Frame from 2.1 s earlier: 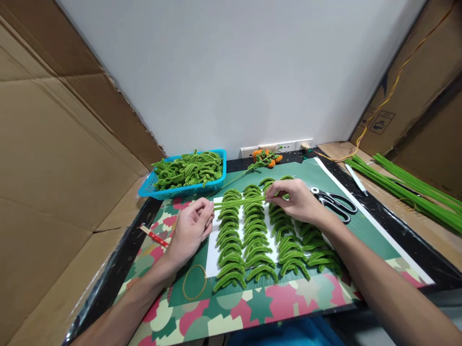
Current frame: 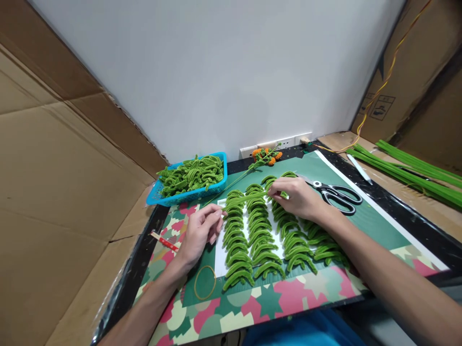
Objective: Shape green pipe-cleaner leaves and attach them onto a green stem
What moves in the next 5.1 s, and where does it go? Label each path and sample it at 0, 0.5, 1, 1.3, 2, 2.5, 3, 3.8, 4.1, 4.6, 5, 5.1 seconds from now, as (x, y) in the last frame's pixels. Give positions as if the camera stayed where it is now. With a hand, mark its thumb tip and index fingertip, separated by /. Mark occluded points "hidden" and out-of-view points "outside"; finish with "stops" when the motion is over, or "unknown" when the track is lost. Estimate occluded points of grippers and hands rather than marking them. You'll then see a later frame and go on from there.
bunch of short green pipe cleaners: (245, 198) (242, 198) (244, 202) (245, 201) (244, 202) (245, 202) (238, 208) (239, 210) (237, 206) (237, 209) (236, 213) (236, 213)
left hand: (222, 210)/(224, 218) (225, 209)/(222, 204) (226, 208)/(226, 210) (227, 210)/(226, 209) (224, 207)/(227, 206) (225, 209)/(227, 207) (229, 217)/(232, 205) (230, 223)/(238, 232) (214, 208)/(226, 204) (222, 212)/(231, 207) (222, 212)/(230, 213) (223, 213)/(230, 213)
right hand: (276, 194)/(272, 202) (271, 194)/(267, 201) (268, 196)/(267, 200) (267, 197)/(265, 196) (266, 195)/(264, 195) (268, 195)/(265, 197) (265, 209)/(264, 210) (232, 210)/(240, 212) (239, 211)/(237, 206) (243, 210)/(238, 210) (243, 215)/(236, 217) (243, 215)/(236, 217)

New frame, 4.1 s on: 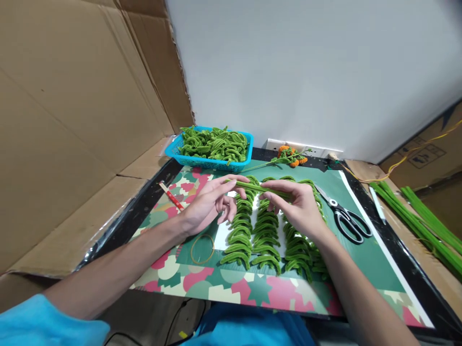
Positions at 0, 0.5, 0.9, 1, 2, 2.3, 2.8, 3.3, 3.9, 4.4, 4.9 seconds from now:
bunch of short green pipe cleaners: (261, 189) (259, 192) (258, 195) (258, 195) (255, 198) (254, 199) (254, 199) (256, 203) (255, 200) (249, 195) (247, 200)
left hand: (240, 182)/(248, 182) (247, 189)/(251, 187) (249, 189)/(249, 192) (249, 190)/(249, 193) (251, 194)/(243, 198) (252, 197)/(245, 201) (248, 194)/(240, 202) (250, 196)/(240, 201) (251, 196)/(241, 202) (251, 193)/(240, 199) (250, 201)/(241, 202)
right hand: (264, 194)/(260, 189) (266, 195)/(259, 193) (264, 200)/(256, 199) (264, 199)/(256, 199) (265, 203)/(259, 204) (265, 205)/(259, 206) (264, 205)/(260, 206) (258, 208)/(269, 216) (261, 205)/(273, 209) (254, 201)/(256, 212) (253, 211)/(249, 220)

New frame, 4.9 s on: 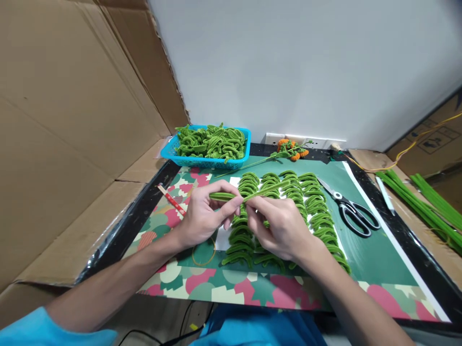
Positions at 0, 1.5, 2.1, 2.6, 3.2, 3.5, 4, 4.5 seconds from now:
left hand: (247, 201)/(238, 202) (249, 198)/(243, 201) (249, 201)/(247, 199) (249, 205)/(245, 204) (249, 204)/(244, 204) (245, 207)/(243, 206) (237, 216)/(248, 218) (247, 201)/(243, 201)
right hand: (251, 210)/(248, 220) (251, 204)/(256, 213) (254, 206)/(249, 203) (253, 210)/(248, 204) (256, 208)/(244, 204) (257, 207)/(247, 207) (239, 214)/(246, 222) (261, 204)/(248, 202)

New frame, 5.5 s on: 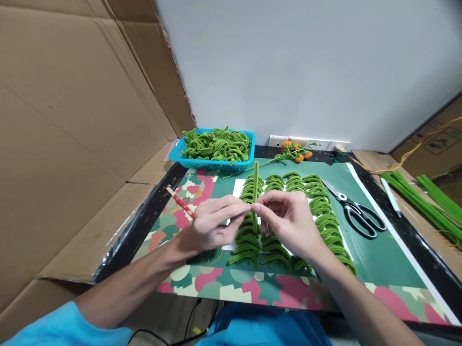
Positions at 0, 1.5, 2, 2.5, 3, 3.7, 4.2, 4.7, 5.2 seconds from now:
bunch of short green pipe cleaners: (254, 206) (270, 195) (314, 216) (313, 259) (307, 272) (291, 256) (281, 266) (291, 274) (307, 287)
left hand: (243, 211)/(253, 212) (251, 195)/(256, 197) (272, 238)/(271, 226) (282, 274)/(277, 264) (283, 284)/(276, 279) (279, 266)/(269, 264) (265, 254)/(252, 256) (280, 264)/(262, 268) (293, 294)/(276, 283)
right hand: (248, 206)/(254, 215) (265, 192)/(276, 202) (318, 219)/(312, 220) (322, 270)/(313, 258) (312, 286)/(300, 287) (303, 263)/(287, 258) unknown

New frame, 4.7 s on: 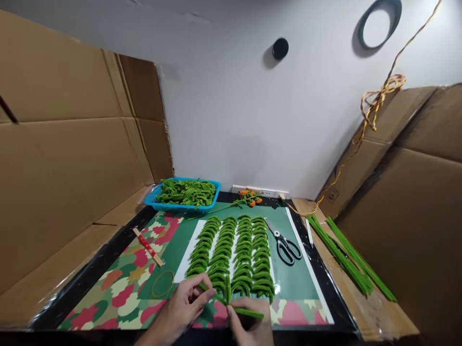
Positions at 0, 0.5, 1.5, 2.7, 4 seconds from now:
left hand: (219, 291)/(208, 301) (222, 312)/(215, 312) (221, 306)/(213, 299) (232, 309)/(228, 309) (235, 317)/(227, 322)
right hand: (230, 306)/(227, 310) (233, 318)/(233, 321) (229, 318)/(230, 323) (222, 325)/(230, 325) (239, 310)/(245, 295)

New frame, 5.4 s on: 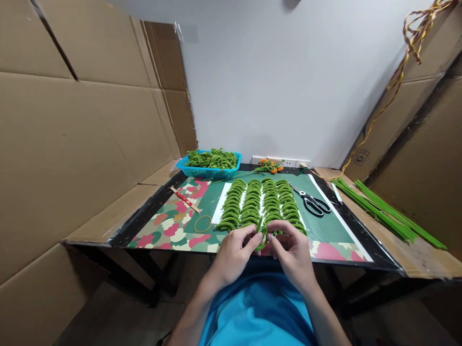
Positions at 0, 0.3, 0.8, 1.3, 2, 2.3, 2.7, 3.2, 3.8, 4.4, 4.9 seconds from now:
left hand: (265, 233)/(258, 248) (262, 229)/(260, 242) (263, 232)/(253, 247) (261, 229)/(259, 237) (263, 232)/(258, 240) (262, 230)/(259, 236) (264, 233)/(261, 239) (268, 237)/(262, 247) (266, 235)/(264, 241) stops
right hand: (268, 232)/(267, 229) (266, 236)/(263, 229) (267, 235)/(266, 228) (263, 234)/(261, 233) (264, 234)/(260, 239) (262, 236)/(260, 244) (261, 237)/(261, 248) (265, 237)/(265, 238) stops

